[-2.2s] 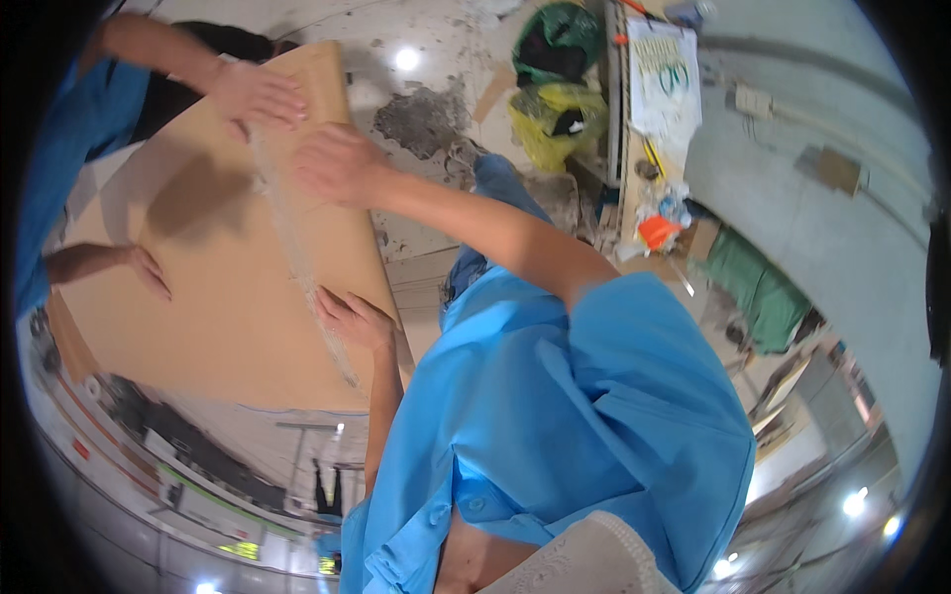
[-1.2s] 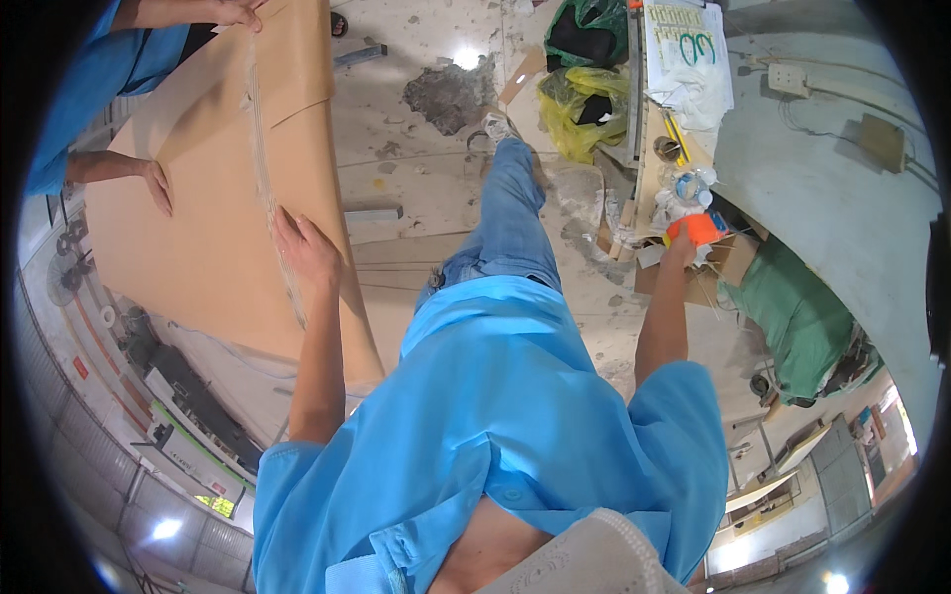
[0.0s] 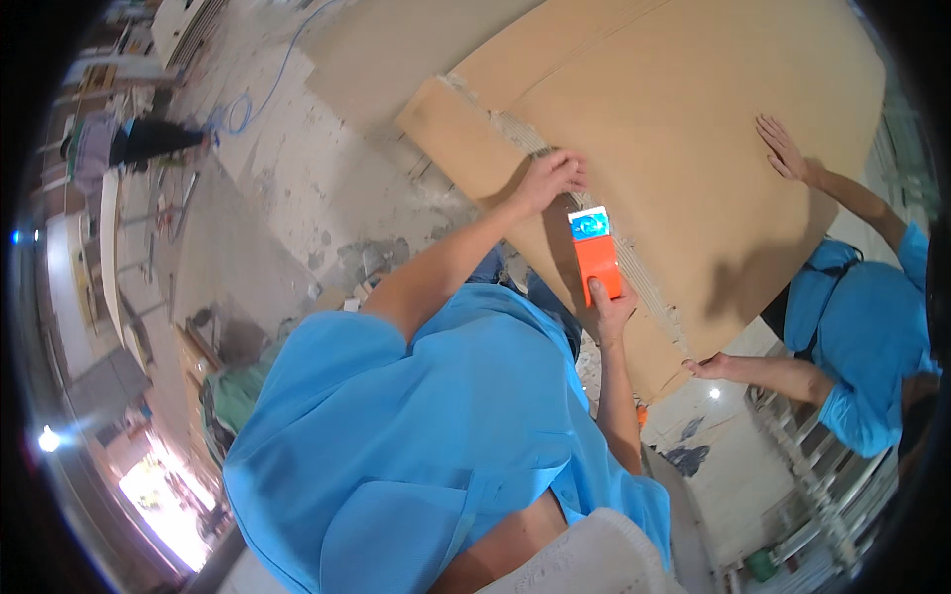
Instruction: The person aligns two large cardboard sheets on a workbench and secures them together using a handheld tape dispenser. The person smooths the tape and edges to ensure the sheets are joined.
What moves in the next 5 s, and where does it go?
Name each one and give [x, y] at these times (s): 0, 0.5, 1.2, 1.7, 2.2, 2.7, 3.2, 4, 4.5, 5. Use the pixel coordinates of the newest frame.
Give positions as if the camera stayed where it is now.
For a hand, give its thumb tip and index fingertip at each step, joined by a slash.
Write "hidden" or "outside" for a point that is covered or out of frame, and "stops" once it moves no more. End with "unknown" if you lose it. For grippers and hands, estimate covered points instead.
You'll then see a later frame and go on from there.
orange tape dispenser with blue cutter: [596, 257] [567, 264] [498, 166] [507, 162] [584, 227] [717, 430] [720, 423] [699, 391] [711, 408] hidden
left hand: [574, 165]/[584, 165] [549, 218]/[555, 230] [418, 63]/[420, 67] [456, 120]/[462, 122] [571, 331]/[568, 300] [610, 319]/[598, 301] [594, 311]/[581, 295] [593, 337]/[608, 324] [635, 323]/[646, 316] [579, 259]/[594, 256]
right hand: [587, 282]/[592, 273] [580, 290]/[587, 277] [561, 219]/[569, 213] [561, 218]/[573, 210] [580, 249]/[583, 239] [687, 387]/[685, 368] [693, 406]/[693, 393] [675, 343]/[656, 333] [685, 297]/[657, 337] [702, 308]/[673, 351]

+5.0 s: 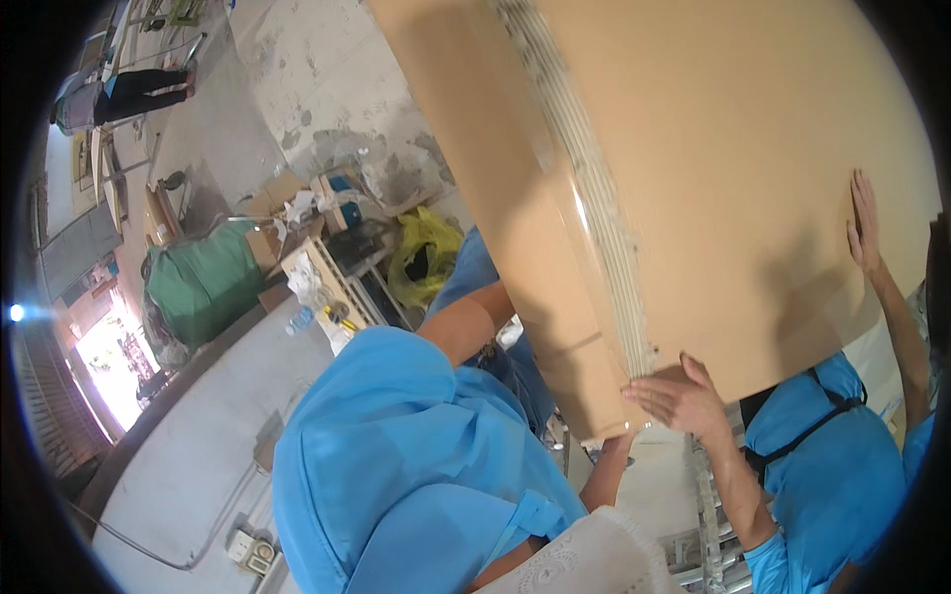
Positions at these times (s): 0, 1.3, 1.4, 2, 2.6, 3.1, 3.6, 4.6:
orange tape dispenser with blue cutter: hidden outside outside [635, 257] [646, 432] [636, 400] [671, 450] [557, 396]
left hand: [565, 226]/[586, 229] outside outside [538, 25]/outside [633, 304]/[623, 246] [642, 369]/[650, 338] [651, 409]/[647, 385] [546, 289]/[554, 287]
right hand: [691, 353]/[636, 387] outside outside [631, 292]/[632, 270] [640, 453]/[648, 434] [631, 415]/[632, 407] [664, 466]/[667, 455] [555, 424]/[593, 392]

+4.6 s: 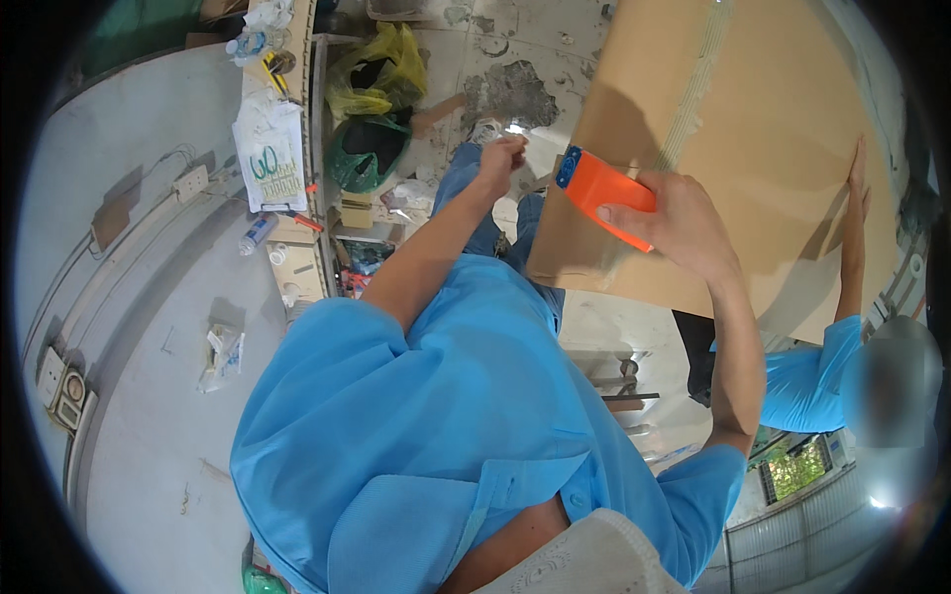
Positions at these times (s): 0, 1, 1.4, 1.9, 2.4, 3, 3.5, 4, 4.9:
orange tape dispenser with blue cutter: [606, 195] [720, 229] [729, 226] [716, 224] [679, 345] [614, 237] [540, 7] hidden hidden
left hand: [527, 139]/[533, 142] [614, 206]/[626, 162] [662, 227]/[686, 194] [668, 228]/[687, 196] [685, 273]/[670, 264] [582, 160]/[585, 163] outside unknown
right hand: [606, 218]/[633, 209] [729, 254]/[731, 236] [728, 237]/[744, 231] [670, 226]/[681, 213] [671, 358]/[666, 350] [610, 283]/[621, 261] [533, 46]/[555, 31] unknown

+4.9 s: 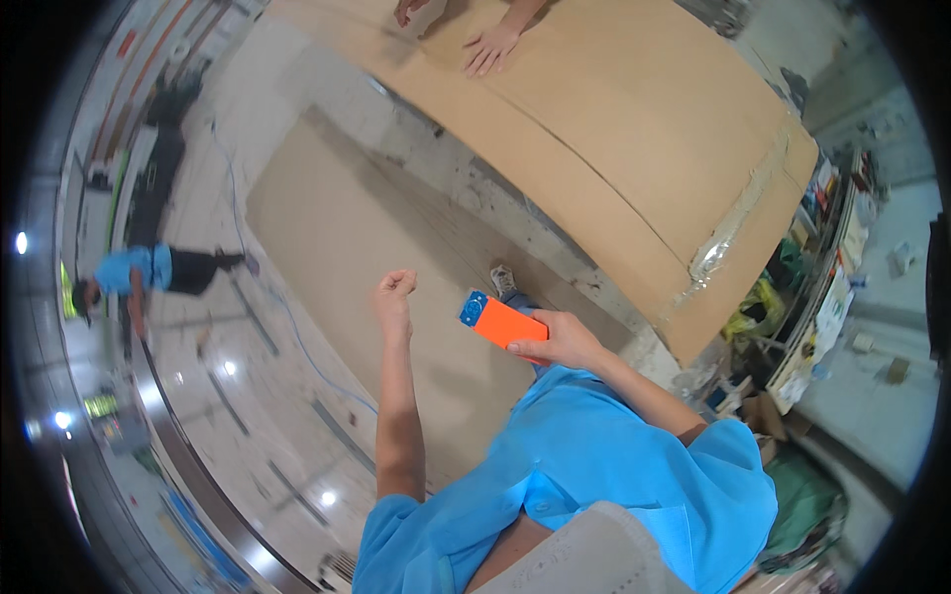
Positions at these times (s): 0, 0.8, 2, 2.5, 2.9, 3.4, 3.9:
orange tape dispenser with blue cutter: [505, 325] [476, 103] [549, 6] [522, 32] [459, 86] [420, 134] [419, 145]
left hand: [410, 271]/[411, 274] [489, 25]/[486, 26] outside [507, 26]/[524, 11] [415, 119]/[453, 88] [424, 96]/[464, 70] [423, 77]/[465, 53]
right hand: [512, 349]/[527, 334] [460, 111]/[471, 122] outside/[541, 17] [510, 23]/[514, 47] [444, 79]/[455, 102] [399, 134]/[420, 146] [396, 151]/[414, 160]

